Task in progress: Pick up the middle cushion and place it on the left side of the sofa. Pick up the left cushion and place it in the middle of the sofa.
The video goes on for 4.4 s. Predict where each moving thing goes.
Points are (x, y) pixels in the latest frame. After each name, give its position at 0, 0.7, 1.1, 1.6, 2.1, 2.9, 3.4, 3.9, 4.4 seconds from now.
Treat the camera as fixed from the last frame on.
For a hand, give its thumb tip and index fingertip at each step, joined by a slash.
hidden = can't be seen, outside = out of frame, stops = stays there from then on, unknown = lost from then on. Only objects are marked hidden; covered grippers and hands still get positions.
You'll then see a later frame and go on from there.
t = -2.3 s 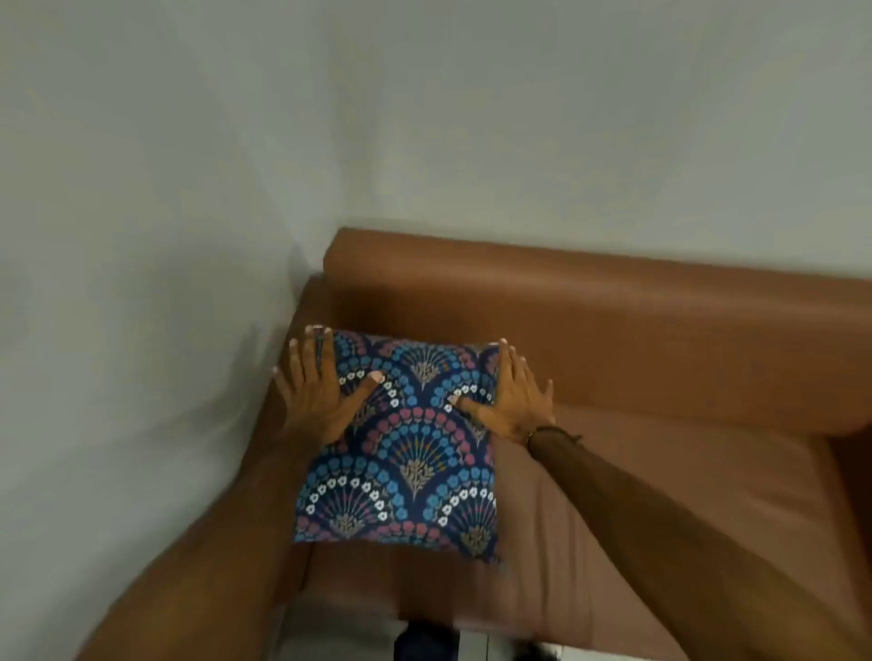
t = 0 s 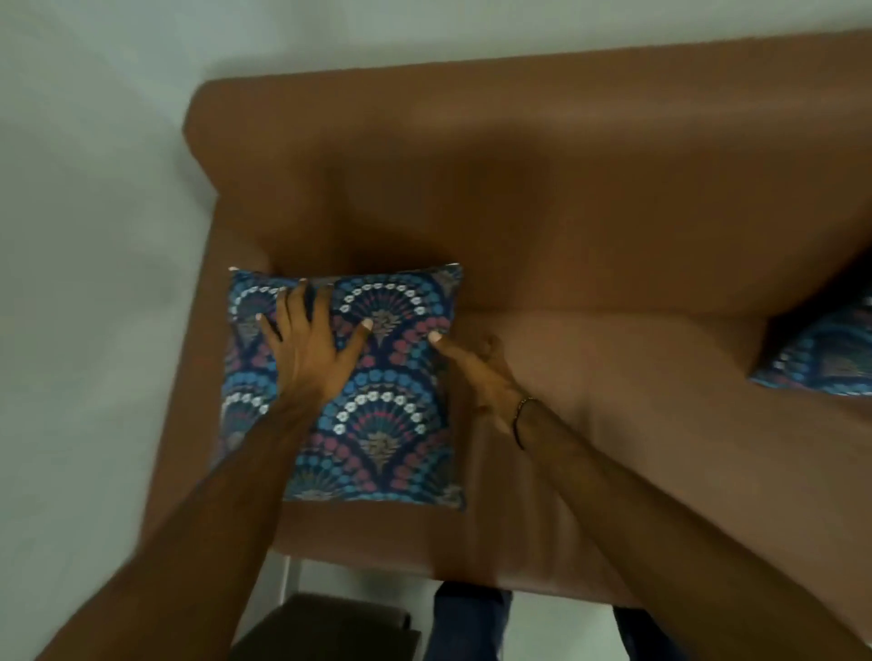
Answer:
blue floral patterned cushion: (343, 386) (543, 314) (634, 308) (688, 298) (688, 298) (688, 298) (688, 298) (605, 282) (592, 287)
blue floral patterned cushion: hidden (342, 387) (342, 387) (358, 382) (374, 317) (363, 282) (326, 287) stops
left hand: (357, 322)/(314, 296) (508, 315)/(428, 270) (609, 335)/(549, 281) (383, 358)/(327, 333) (313, 354)/(265, 312) (313, 362)/(272, 330) (477, 368)/(457, 340) (613, 332)/(565, 279) (624, 338)/(546, 295)
right hand: (397, 345)/(425, 341) (619, 335)/(629, 297) (716, 327)/(749, 304) (448, 375)/(470, 368) (373, 380)/(401, 337) (375, 355)/(436, 312) (550, 365)/(583, 369) (715, 343)/(766, 297) (749, 345)/(805, 299)

